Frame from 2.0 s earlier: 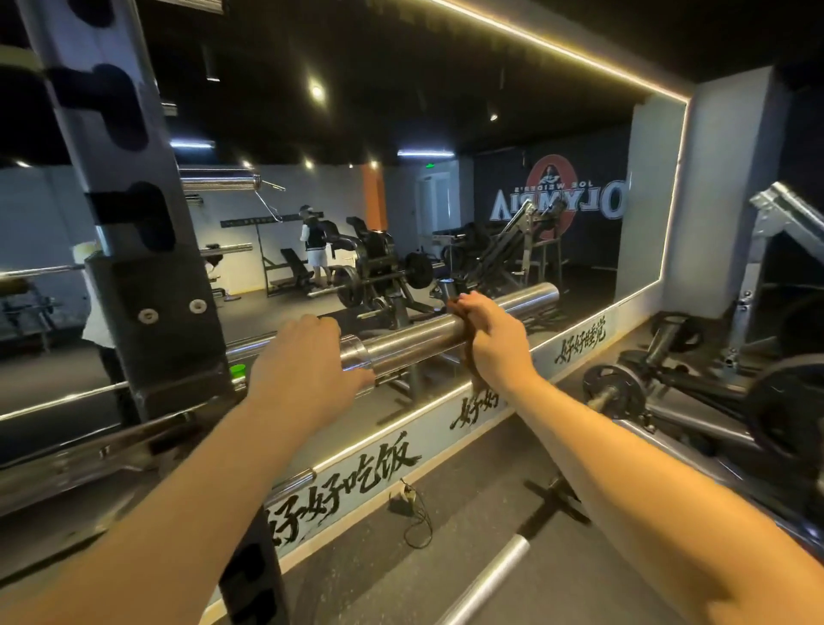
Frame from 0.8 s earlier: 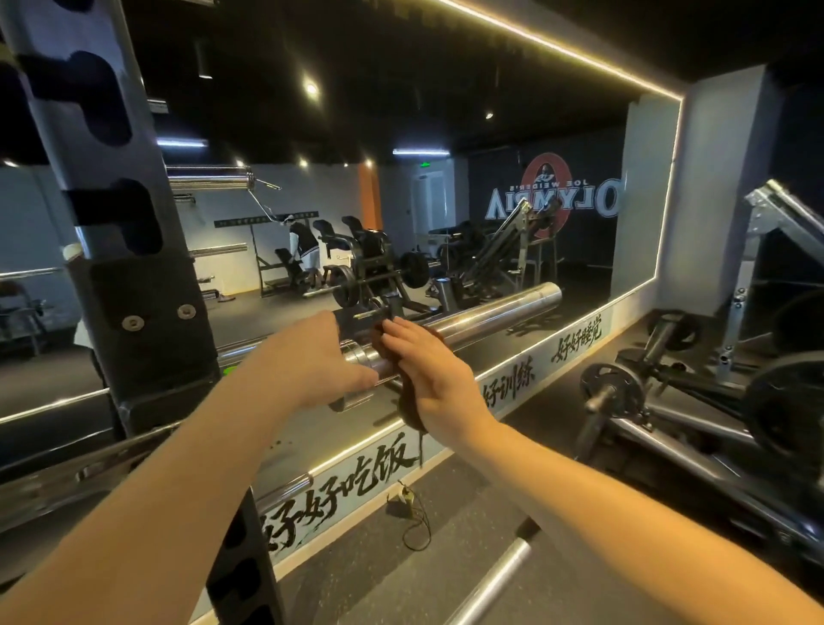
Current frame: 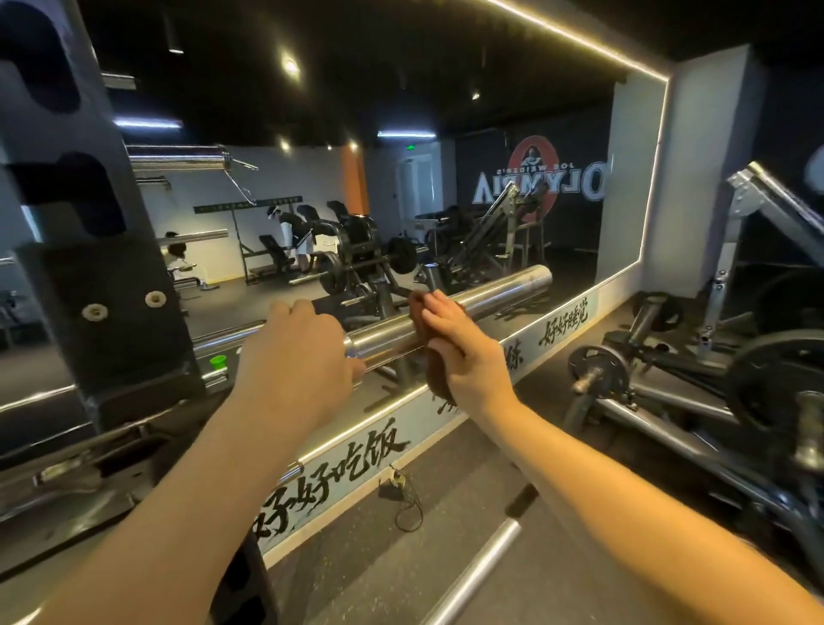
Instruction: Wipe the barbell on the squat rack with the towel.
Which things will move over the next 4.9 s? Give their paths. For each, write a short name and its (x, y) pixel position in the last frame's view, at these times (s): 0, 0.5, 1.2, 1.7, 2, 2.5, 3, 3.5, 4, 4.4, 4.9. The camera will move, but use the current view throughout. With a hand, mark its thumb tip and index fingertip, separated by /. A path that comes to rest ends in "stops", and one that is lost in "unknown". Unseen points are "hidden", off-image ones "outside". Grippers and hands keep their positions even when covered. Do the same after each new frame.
brown towel: (430, 348) (376, 380) (417, 362) (386, 381) (486, 316) (461, 330) (505, 346) (507, 299) (523, 288) stops
left hand: (366, 354)/(336, 335) (367, 369)/(325, 356) (360, 384)/(341, 329) (362, 359)/(326, 354) (380, 367)/(334, 335) (384, 366)/(335, 312) (394, 374)/(357, 310) (392, 381)/(347, 320) (387, 372)/(345, 324) (388, 385)/(339, 333) (377, 374)/(333, 353)
right hand: (436, 341)/(424, 310) (387, 365)/(371, 329) (429, 355)/(415, 320) (403, 353)/(383, 321) (496, 288)/(474, 284) (473, 293)/(460, 287) (531, 327)/(516, 324) (513, 285)/(502, 272) (528, 280)/(515, 267) (529, 279)/(515, 271) (533, 277)/(522, 267)

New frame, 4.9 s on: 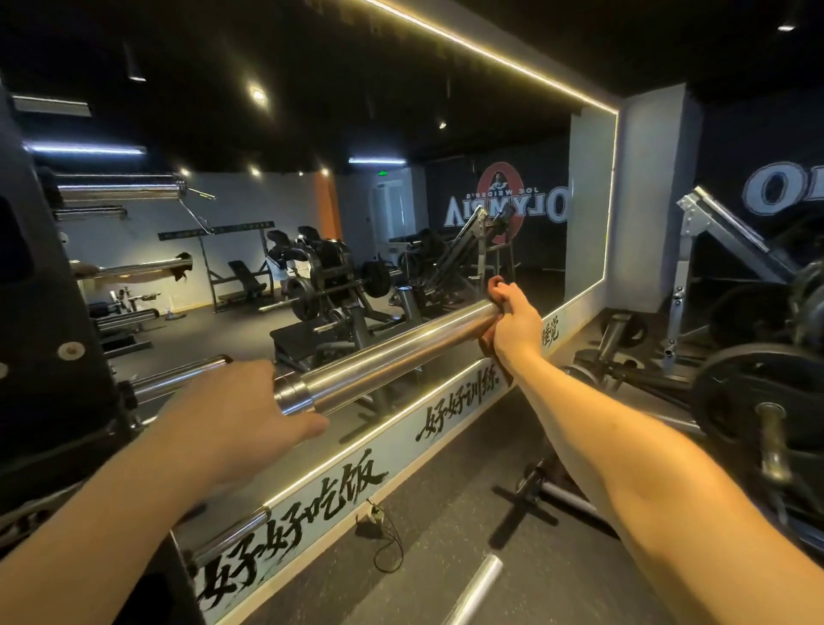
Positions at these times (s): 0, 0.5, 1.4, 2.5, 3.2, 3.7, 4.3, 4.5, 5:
brown towel: (492, 316) (488, 317) (472, 334) (475, 326) (450, 343) (470, 330) (467, 322) (389, 369) (303, 462)
steel barbell: (294, 397) (308, 394) (301, 396) (309, 390) (295, 393) (299, 394) (302, 391) (306, 391) (242, 416)
left hand: (334, 416)/(285, 394) (340, 432)/(301, 362) (335, 424)/(299, 362) (324, 413)/(303, 364) (329, 410)/(289, 386) (334, 415)/(295, 359) (324, 409)/(289, 390) (322, 408)/(286, 386) (236, 422)/(212, 387)
right hand: (498, 303)/(487, 292) (495, 304)/(491, 299) (478, 309)/(473, 305) (474, 310)/(474, 301) (459, 336)/(454, 307) (459, 310)/(472, 301) (474, 337)/(467, 296) (398, 380)/(385, 331) (297, 407)/(266, 370)

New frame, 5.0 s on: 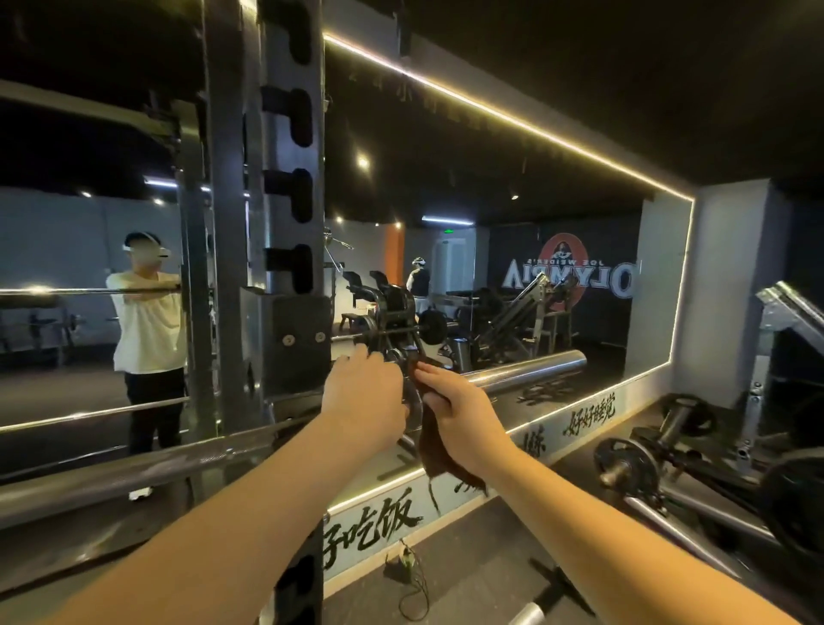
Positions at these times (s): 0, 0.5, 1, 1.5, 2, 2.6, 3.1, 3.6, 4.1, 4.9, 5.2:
brown towel: (434, 438) (408, 430) (410, 440) (417, 465) (434, 454) (433, 454) (423, 465) (409, 436) (407, 430) (401, 425) (410, 460)
steel barbell: (407, 397) (378, 404) (390, 409) (408, 405) (419, 402) (422, 394) (412, 406) (392, 396) (391, 395) (394, 398) (399, 403)
left hand: (406, 399)/(389, 376) (381, 408)/(366, 397) (377, 413)/(368, 396) (394, 405)/(387, 384) (423, 419)/(417, 379) (434, 407)/(404, 392) (430, 390)/(404, 396) (384, 406)/(380, 395) (380, 406)/(380, 395) (390, 402)/(388, 395) (388, 408)/(402, 371)
right hand: (434, 401)/(417, 373) (415, 386)/(403, 366) (419, 398)/(410, 371) (424, 457)/(429, 416) (455, 429)/(455, 396) (452, 428)/(455, 395) (440, 436)/(441, 401) (420, 418)/(412, 387) (419, 391)/(408, 366) (417, 390)/(409, 368) (420, 439)/(423, 402)

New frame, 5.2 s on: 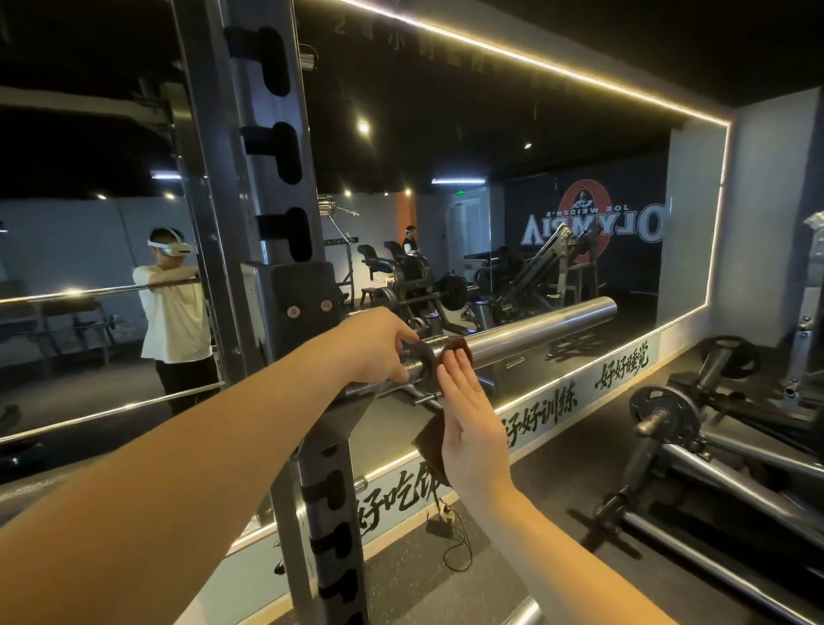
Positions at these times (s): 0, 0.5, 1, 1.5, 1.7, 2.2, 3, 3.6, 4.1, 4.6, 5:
brown towel: (435, 423) (429, 408) (433, 394) (431, 419) (426, 405) (430, 394) (433, 435) (435, 460) (422, 407) (473, 403) (493, 365)
left hand: (407, 372)/(419, 333) (407, 376)/(428, 349) (409, 376)/(433, 335) (407, 375)/(432, 337) (408, 375)/(425, 340) (409, 378)/(431, 330) (410, 378)/(427, 346) (409, 378)/(424, 331) (408, 378)/(427, 338) (410, 377)/(428, 336) (409, 379)/(429, 346)
right hand: (444, 401)/(444, 364) (440, 370)/(433, 336) (444, 363)/(438, 333) (440, 384)/(435, 353) (442, 373)/(433, 340) (444, 362)/(436, 333) (443, 414)/(438, 376) (444, 431)/(445, 388) (438, 373)/(435, 340) (491, 362)/(482, 334) (492, 337)/(474, 320)

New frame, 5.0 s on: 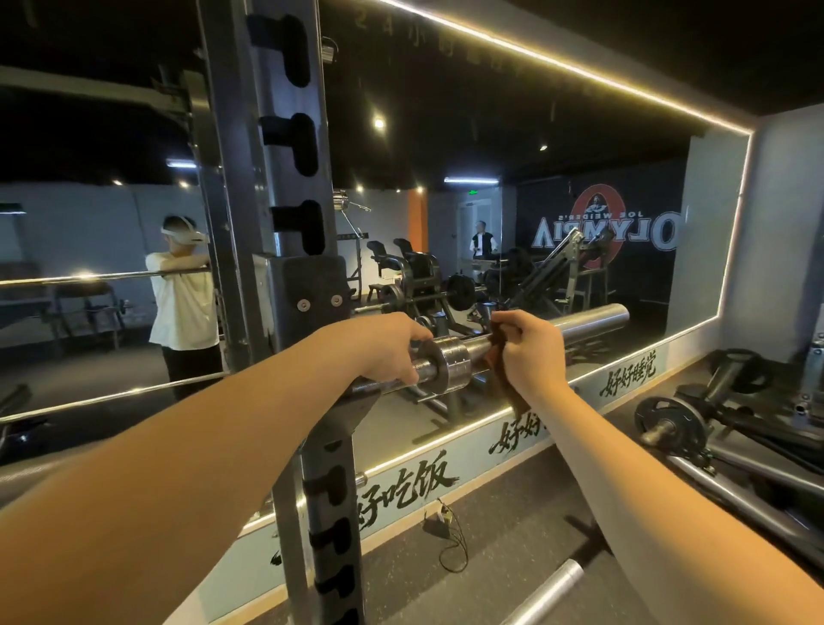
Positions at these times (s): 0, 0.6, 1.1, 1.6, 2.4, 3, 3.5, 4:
brown towel: (502, 367) (434, 388) (422, 374) (424, 391) (414, 384) (421, 381) (429, 390) (414, 402)
steel barbell: (435, 366) (371, 375) (339, 386) (338, 388) (356, 383) stops
left hand: (417, 378)/(438, 345) (348, 357)/(346, 335) (277, 389)/(271, 387) (289, 398)/(273, 398) (298, 401)/(280, 400) stops
right hand: (502, 339)/(485, 321) (431, 353)/(423, 306) (409, 336)/(401, 323) (401, 364)/(382, 349) (391, 370)/(376, 366) (392, 370)/(380, 369) (400, 373)/(389, 370) (406, 371)/(391, 356)

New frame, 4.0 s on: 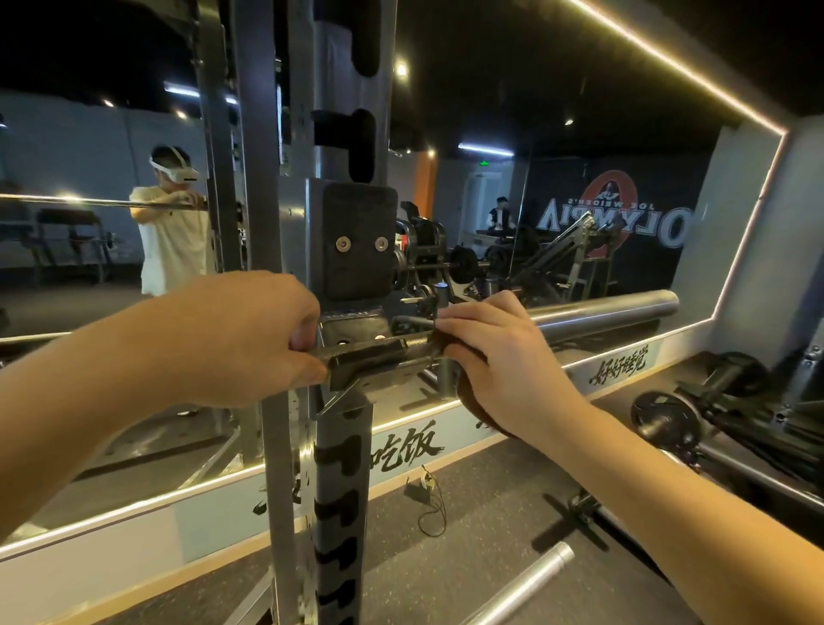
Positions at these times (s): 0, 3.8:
brown towel: (463, 376) (364, 335)
steel barbell: (409, 348) (280, 369)
left hand: (340, 359)/(313, 354) (234, 370)/(230, 352)
right hand: (458, 339)/(439, 319) (335, 345)/(322, 344)

